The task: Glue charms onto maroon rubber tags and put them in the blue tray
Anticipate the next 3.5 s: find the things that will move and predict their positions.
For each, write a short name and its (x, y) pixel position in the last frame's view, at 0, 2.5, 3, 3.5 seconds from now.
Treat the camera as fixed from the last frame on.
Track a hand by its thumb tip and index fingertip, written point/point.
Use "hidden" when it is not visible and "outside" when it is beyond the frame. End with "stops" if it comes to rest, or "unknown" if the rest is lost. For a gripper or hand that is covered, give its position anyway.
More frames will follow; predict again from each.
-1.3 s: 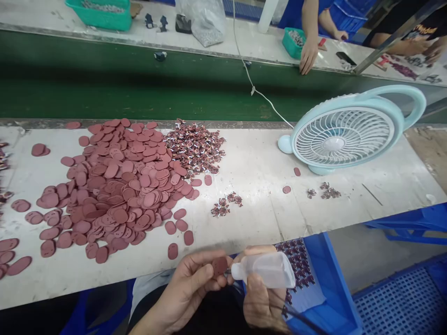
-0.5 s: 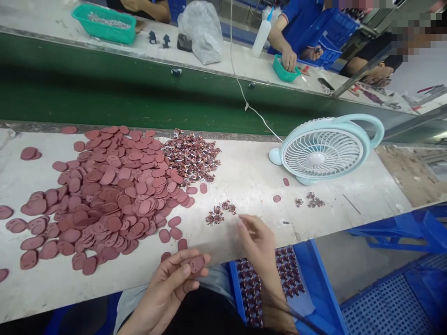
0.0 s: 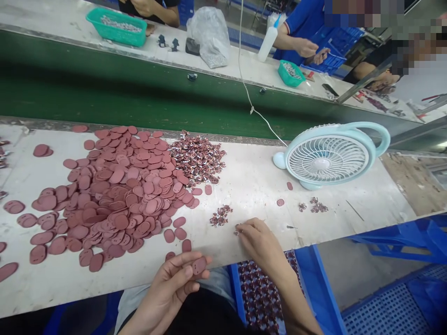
maroon rubber tag: (199, 265) (292, 328) (295, 326) hidden
maroon rubber tag: (186, 246) hidden hidden (209, 275)
small maroon and white charm: (237, 230) (294, 325) (298, 324) hidden
right hand: (243, 231)/(235, 227) (292, 321)/(295, 325) (300, 313)/(301, 322) (300, 236)/(272, 231)

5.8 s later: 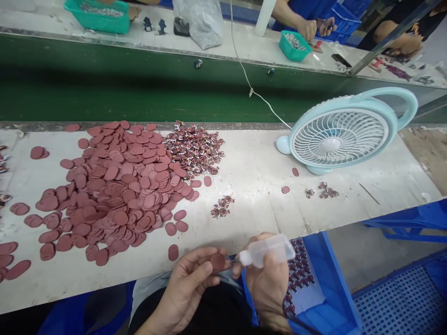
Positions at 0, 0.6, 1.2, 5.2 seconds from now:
maroon rubber tag: (217, 262) (198, 252) (194, 254) hidden
maroon rubber tag: (173, 252) (173, 252) hidden (196, 260)
small maroon and white charm: hidden (223, 212) (230, 225) hidden
left hand: (215, 260)/(215, 250) (193, 251)/(195, 243) (190, 253)/(192, 244) (199, 259)/(201, 247)

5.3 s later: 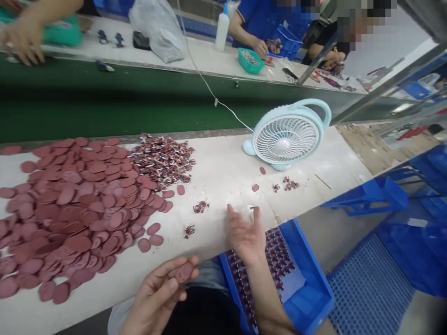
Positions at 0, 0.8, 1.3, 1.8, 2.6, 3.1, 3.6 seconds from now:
clear glue bottle: (244, 210) hidden hidden (239, 254) (242, 210) stops
maroon rubber tag: (184, 272) (181, 273) (182, 272) (184, 270) (157, 272) (168, 273) (179, 277)
small maroon and white charm: (189, 231) (189, 231) (189, 231) (189, 231) (186, 232) (196, 269) (188, 272)
left hand: (180, 273)/(183, 259) (180, 276)/(185, 261) (180, 273)/(186, 260) (181, 271)/(186, 258) (151, 273)/(161, 260) (164, 278)/(169, 262) (177, 284)/(178, 265)

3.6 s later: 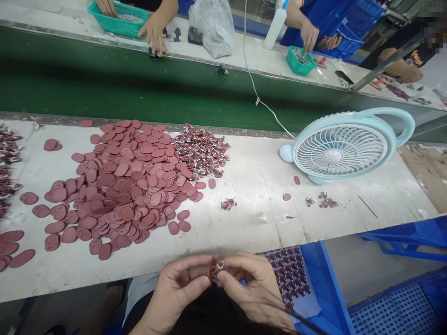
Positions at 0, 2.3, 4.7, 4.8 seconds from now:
clear glue bottle: (271, 218) (271, 218) (271, 241) (272, 223)
maroon rubber tag: (212, 271) (322, 308) hidden hidden
maroon rubber tag: (184, 226) (184, 226) (213, 260) (212, 258)
small maroon and white charm: (217, 267) (317, 304) hidden hidden
right hand: (218, 272)/(211, 266) (317, 296)/(324, 311) (278, 235)/(260, 234) (274, 215)/(263, 213)

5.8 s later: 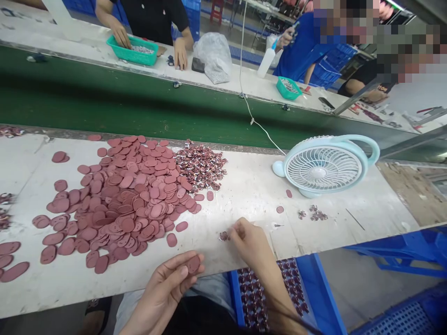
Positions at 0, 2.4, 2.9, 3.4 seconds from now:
maroon rubber tag: (193, 264) outside outside hidden
maroon rubber tag: (171, 240) hidden hidden (196, 270)
small maroon and white charm: (231, 231) outside outside hidden
right hand: (234, 229)/(234, 234) (303, 332)/outside outside (308, 268)/(284, 272)

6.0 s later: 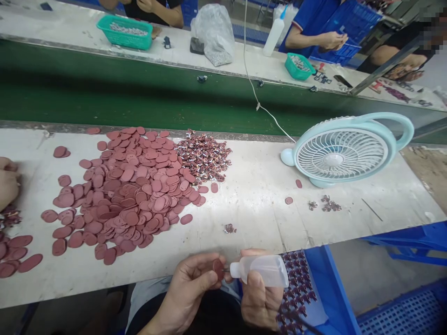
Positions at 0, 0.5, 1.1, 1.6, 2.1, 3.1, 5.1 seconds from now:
maroon rubber tag: (217, 270) (210, 267) (196, 261) (205, 263) (215, 270) (241, 267) (327, 332)
small maroon and white charm: (230, 228) (230, 228) (228, 227) (229, 258) (218, 265) (239, 262) (320, 325)
left hand: (220, 271)/(218, 256) (210, 269)/(208, 255) (193, 257)/(193, 249) (202, 265)/(198, 255) (214, 276)/(208, 273) (216, 261)/(218, 254) (211, 247)/(229, 234)

